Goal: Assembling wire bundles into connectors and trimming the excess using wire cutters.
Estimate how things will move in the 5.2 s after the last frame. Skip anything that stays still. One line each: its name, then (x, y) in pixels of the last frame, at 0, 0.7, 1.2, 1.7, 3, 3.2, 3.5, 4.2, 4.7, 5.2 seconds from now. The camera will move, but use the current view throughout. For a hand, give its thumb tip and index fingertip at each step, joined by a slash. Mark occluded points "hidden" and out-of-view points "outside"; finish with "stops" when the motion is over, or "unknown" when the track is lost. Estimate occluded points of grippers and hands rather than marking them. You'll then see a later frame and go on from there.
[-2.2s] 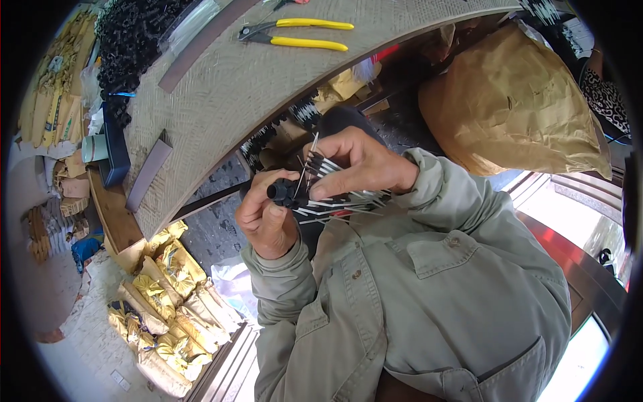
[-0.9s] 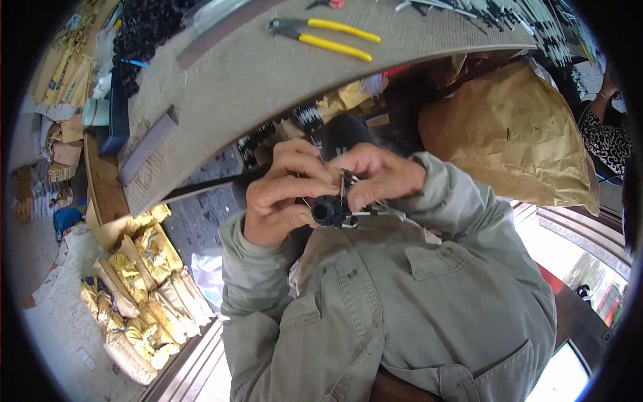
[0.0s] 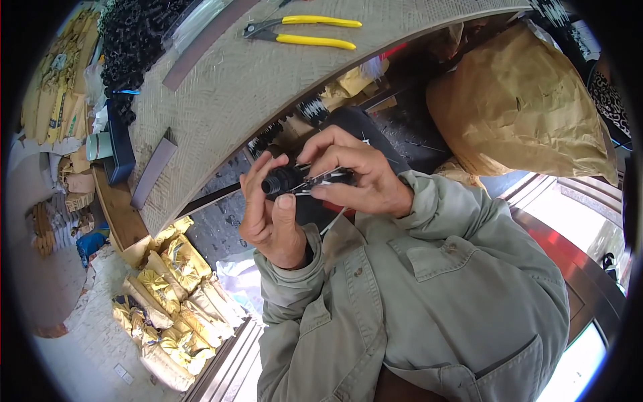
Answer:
bundle of white rods with black connectors: (309, 181) (314, 184) (306, 181) (305, 179) (303, 184) (304, 186) (306, 185) (302, 181) (315, 191) (318, 197)
left hand: (288, 195)/(279, 164) (290, 195)/(282, 158) (267, 191)/(260, 161) (277, 190)/(265, 163) (278, 201)/(270, 164) (277, 206)/(270, 166) (278, 199)/(272, 165) (275, 194)/(271, 163) (310, 194)/(285, 172) (328, 189)/(298, 179)
right hand: (319, 198)/(315, 182) (316, 191)/(307, 176) (324, 211)/(303, 164) (322, 172)/(299, 159) (324, 200)/(311, 181) (324, 201)/(312, 185) (328, 199)/(313, 187) (323, 179)/(324, 172) (331, 193)/(338, 182) (345, 198)/(337, 187)

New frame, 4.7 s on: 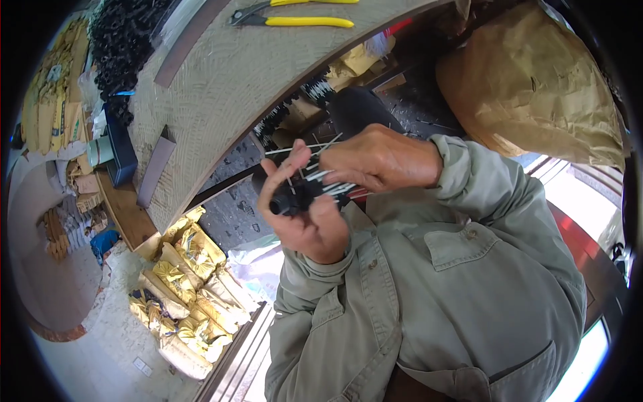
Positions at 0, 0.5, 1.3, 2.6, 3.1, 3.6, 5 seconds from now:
bundle of white rods with black connectors: (316, 185) (320, 190) (309, 210) (334, 212) (336, 212) (325, 204) (238, 257)
yellow-handled wire cutters: (286, 12) (286, 12) (286, 12) (286, 12) (286, 12) (286, 12) (279, 125)
left hand: (311, 189)/(282, 167) (330, 183)/(296, 174) (307, 230)/(288, 202) (351, 222)/(326, 198) (352, 215)/(328, 199) (308, 218)/(286, 215) (244, 241)/(224, 250)
right hand: (334, 185)/(341, 172) (350, 190)/(341, 178) (319, 199)/(307, 183) (359, 202)/(348, 194) (358, 200)/(353, 193) (358, 211)/(353, 198) (306, 168)/(292, 159)

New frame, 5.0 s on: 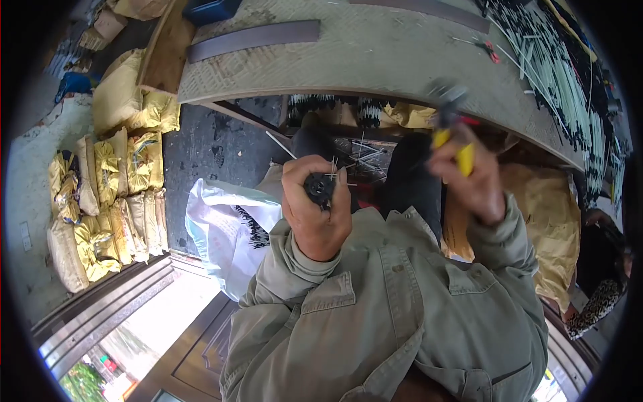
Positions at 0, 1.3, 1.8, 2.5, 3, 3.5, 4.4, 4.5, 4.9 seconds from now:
bundle of white rods with black connectors: (321, 186) (332, 193) (329, 197) (341, 225) (342, 223) (339, 217) (349, 212) (343, 209) (339, 204)
yellow-handled wire cutters: (452, 126) (412, 150) (405, 164) (410, 220) (411, 236) (411, 223) (406, 240) (400, 239) (415, 185)
left hand: (336, 175)/(323, 167) (346, 189)/(336, 176) (343, 196)/(331, 171) (377, 254)/(371, 201) (369, 274)/(376, 213) (370, 258)/(375, 201) (363, 268)/(377, 198) (356, 268)/(375, 195) (357, 263)/(362, 159)
right hand: (441, 164)/(438, 151) (397, 120)/(403, 126) (412, 150)/(416, 147) (430, 236)/(426, 197) (447, 252)/(410, 230) (447, 244)/(409, 216) (435, 261)/(424, 278) (429, 263)/(420, 283) (407, 231)/(396, 226)

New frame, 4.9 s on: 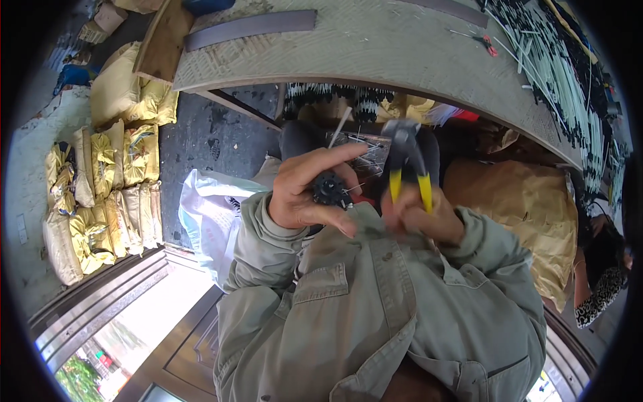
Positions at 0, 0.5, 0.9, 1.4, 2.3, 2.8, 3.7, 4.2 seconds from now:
bundle of white rods with black connectors: (330, 188) (366, 205) (351, 214) (293, 221) (307, 207) (291, 205) stops
yellow-handled wire cutters: (408, 171) (387, 156) (359, 160) (363, 168) (368, 188) (373, 184) (367, 168) (367, 168)
left hand: (347, 249)/(354, 143) (363, 264)/(301, 140) (377, 216)/(341, 157) (325, 204)/(313, 195) (338, 204)/(325, 189) (326, 193)/(314, 184) stops
right hand: (400, 219)/(388, 214) (371, 199)/(361, 182) (344, 195)/(333, 180) (377, 174)/(362, 156) (345, 217)/(347, 205) (390, 191)/(384, 175) (367, 160)/(366, 151) (362, 152)/(375, 151)

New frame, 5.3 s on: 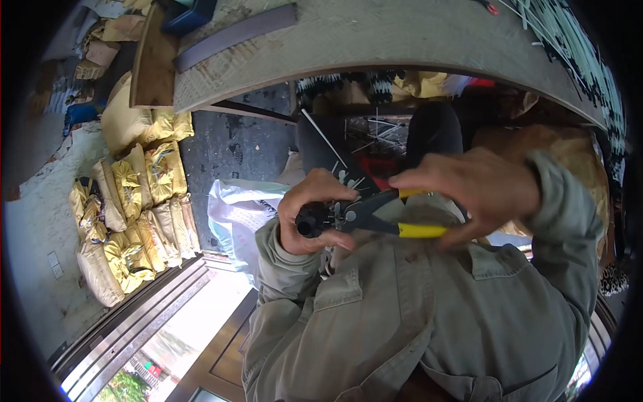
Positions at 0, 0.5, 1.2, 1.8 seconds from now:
yellow-handled wire cutters: (394, 211) (394, 197) (393, 167) (400, 182)
left hand: (357, 255)/(350, 196) (359, 246)/(345, 186) (370, 221)/(337, 165) (362, 226)/(340, 182)
right hand: (443, 251)/(403, 209) (434, 226)/(401, 188) (440, 173)/(426, 151) (429, 206)/(422, 182)

